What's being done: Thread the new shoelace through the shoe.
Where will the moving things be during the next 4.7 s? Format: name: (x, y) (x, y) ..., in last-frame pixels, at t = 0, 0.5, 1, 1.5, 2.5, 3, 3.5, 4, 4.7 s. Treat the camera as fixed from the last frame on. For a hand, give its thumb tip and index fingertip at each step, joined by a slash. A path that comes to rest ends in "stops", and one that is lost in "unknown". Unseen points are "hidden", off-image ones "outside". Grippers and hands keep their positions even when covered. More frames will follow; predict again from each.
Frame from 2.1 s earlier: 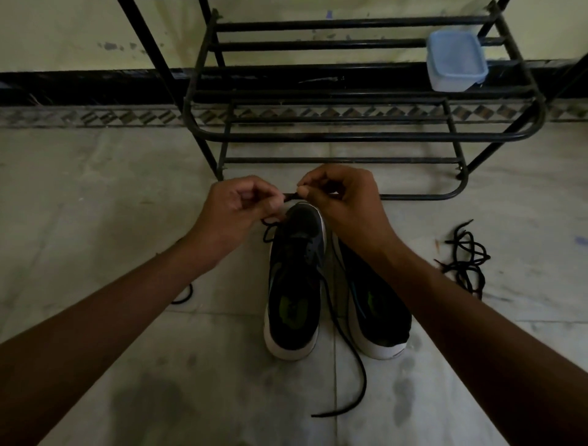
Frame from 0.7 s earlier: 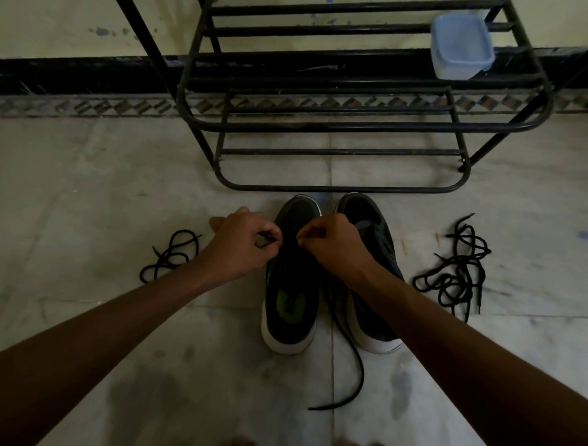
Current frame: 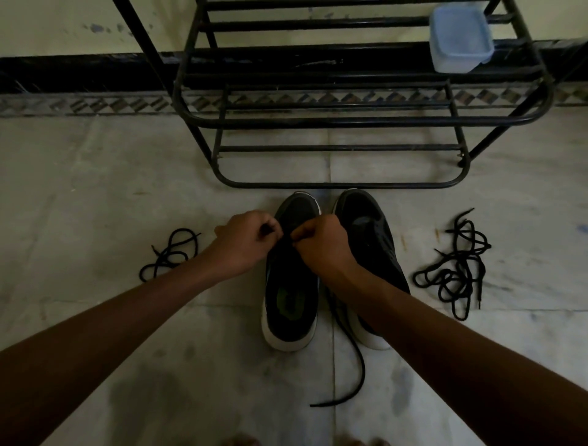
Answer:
black shoelace: (318, 276) (318, 278) (300, 256) (317, 252) (312, 255) (319, 280) (299, 289) (295, 260) (290, 238)
left hand: (276, 234)/(282, 236) (284, 238)/(285, 237) (284, 252)/(294, 222) (283, 253)/(293, 221) (287, 250)/(289, 220) (288, 282)/(294, 277) (259, 368)/(274, 371) (286, 244)/(293, 198) (273, 220)/(276, 182)
right hand: (302, 243)/(292, 238) (299, 241)/(290, 235) (314, 239)/(305, 234) (322, 222)/(319, 213) (317, 200)/(324, 202) (307, 258)/(314, 268) (297, 270)/(307, 251) (307, 212)/(308, 212) (315, 209)/(310, 213)

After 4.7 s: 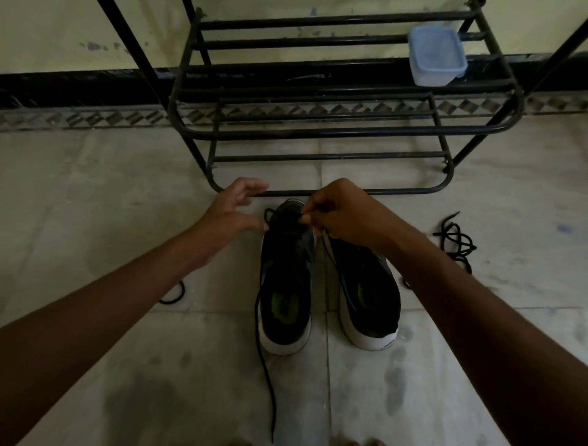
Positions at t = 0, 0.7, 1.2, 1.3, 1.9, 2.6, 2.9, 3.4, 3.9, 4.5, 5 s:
black shoelace: (283, 244) (269, 232) (280, 254) (282, 259) (279, 261) (281, 262) (281, 262) (281, 264) (271, 257) (269, 267) (271, 258)
left hand: (266, 227)/(269, 191) (240, 173)/(249, 193) (279, 238)/(283, 233) (283, 250)/(289, 247) (288, 251)/(293, 244) (291, 250)/(293, 245) (293, 250)/(298, 244) (287, 250)/(294, 248) (246, 211)/(249, 211) (273, 253)/(271, 241) (246, 202)/(248, 219)
right hand: (306, 215)/(302, 220) (323, 212)/(325, 225) (309, 215)/(310, 228) (308, 221)/(304, 222) (311, 234)/(306, 229) (313, 240)/(306, 238) (306, 235)/(303, 233) (302, 240)/(305, 231) (302, 254)/(315, 236) (281, 264)/(294, 236) (288, 263)/(308, 236)

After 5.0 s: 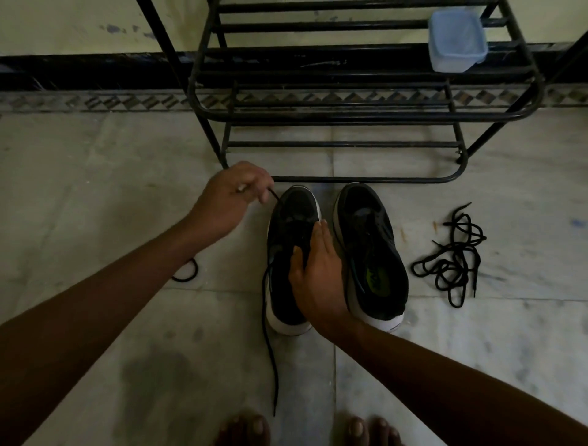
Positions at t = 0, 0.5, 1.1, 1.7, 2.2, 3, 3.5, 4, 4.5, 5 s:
black shoelace: (283, 239) (276, 252) (277, 280) (289, 271) (287, 274) (280, 256) (290, 239) (300, 208) (306, 222) (306, 236)
left hand: (261, 184)/(262, 201) (279, 261)/(262, 272) (288, 284)/(284, 304) (285, 271)/(284, 249) (284, 275)/(274, 264) (276, 210)/(277, 212) (270, 177)/(271, 172) (257, 175)/(257, 163) (298, 245)/(297, 241) (296, 242)/(302, 236)
right hand: (299, 245)/(319, 220) (306, 248)/(321, 223) (307, 241)/(297, 231) (302, 259)/(306, 249) (294, 269)/(290, 261) (298, 259)/(301, 255) (308, 232)/(305, 237) (335, 219)/(333, 227) (326, 226)/(326, 216) (317, 232)/(318, 217)

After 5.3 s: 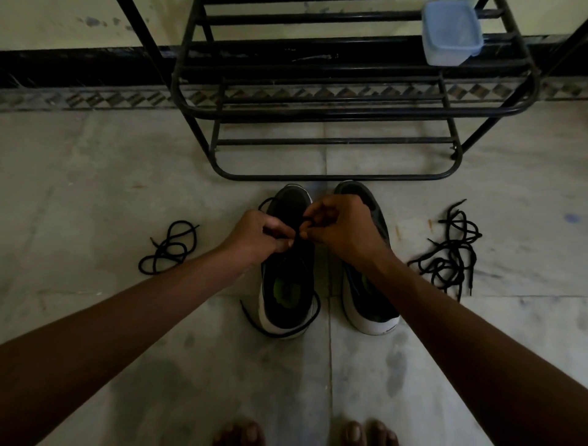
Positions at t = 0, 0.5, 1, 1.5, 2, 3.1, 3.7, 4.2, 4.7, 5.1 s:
black shoelace: (298, 237) (295, 239) (284, 238) (279, 251) (273, 265) (315, 266) (318, 274) (275, 244) (272, 207) (270, 195)
left hand: (290, 244)/(295, 235) (292, 244)/(298, 236) (273, 225)/(276, 226) (271, 254)/(272, 264) (263, 270)/(266, 285) (285, 286)/(303, 274) (293, 262)/(297, 258) (247, 216)/(252, 207) (218, 236)/(222, 231) (226, 223)/(228, 229)
right hand: (307, 233)/(308, 218) (303, 234)/(307, 226) (289, 259)/(306, 234) (307, 263)/(316, 232) (299, 258)/(311, 220) (345, 248)/(344, 251) (331, 262)/(339, 255) (297, 233)/(294, 215) (319, 195)/(306, 186) (304, 201)/(299, 185)

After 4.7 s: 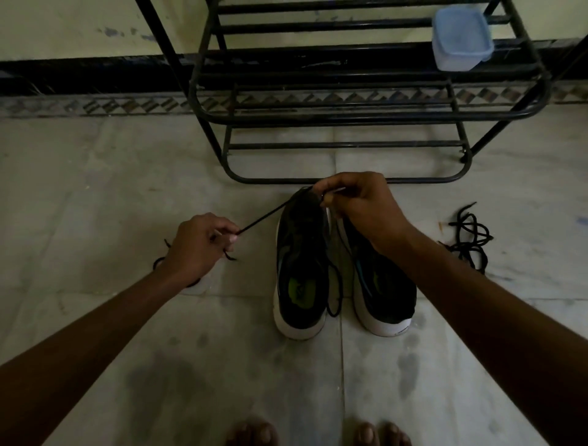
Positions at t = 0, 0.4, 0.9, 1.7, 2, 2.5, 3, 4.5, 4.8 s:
black shoelace: (285, 210) (283, 197) (289, 218) (291, 221) (294, 219) (291, 227) (293, 229) (300, 239) (313, 239)
left hand: (231, 238)/(235, 233) (239, 225)/(241, 231) (270, 207)/(269, 212) (283, 241)/(289, 225) (298, 215)/(296, 215) (279, 230)/(277, 224) (286, 235)/(286, 227) (298, 258)/(293, 238) (296, 258)/(290, 239)
right hand: (331, 198)/(319, 189) (316, 204)/(311, 187) (308, 257)/(305, 231) (297, 265)/(303, 235) (298, 264)/(304, 236) (299, 260)/(301, 236) (300, 253)/(294, 240) (323, 229)/(315, 222) (340, 206)/(334, 206)

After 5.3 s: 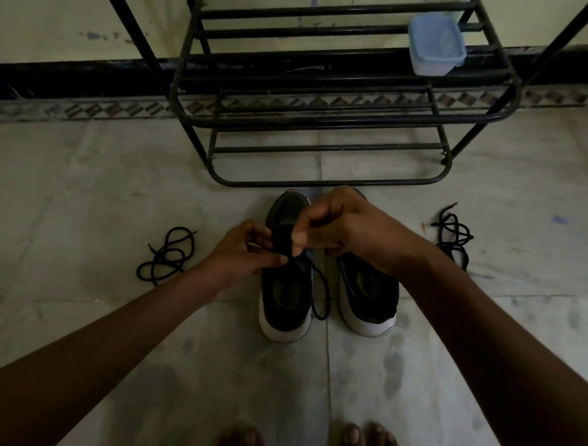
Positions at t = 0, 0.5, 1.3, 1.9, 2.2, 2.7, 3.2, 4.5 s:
black shoelace: (299, 253) (287, 305) (306, 296) (307, 267) (287, 231) (285, 229) (281, 240) (278, 247)
left hand: (285, 261)/(272, 239) (279, 265)/(288, 257) (279, 305)/(293, 307) (293, 267)/(299, 213) (248, 211)/(248, 216) (277, 222)/(278, 216) (270, 227)/(271, 225) (269, 242)/(271, 235)
right hand: (300, 235)/(296, 248) (293, 314)/(285, 322) (302, 264)/(313, 253) (307, 218)/(302, 221) (312, 220)/(306, 225) (303, 208)/(298, 209) (299, 220)/(298, 215) (280, 262)/(282, 250)

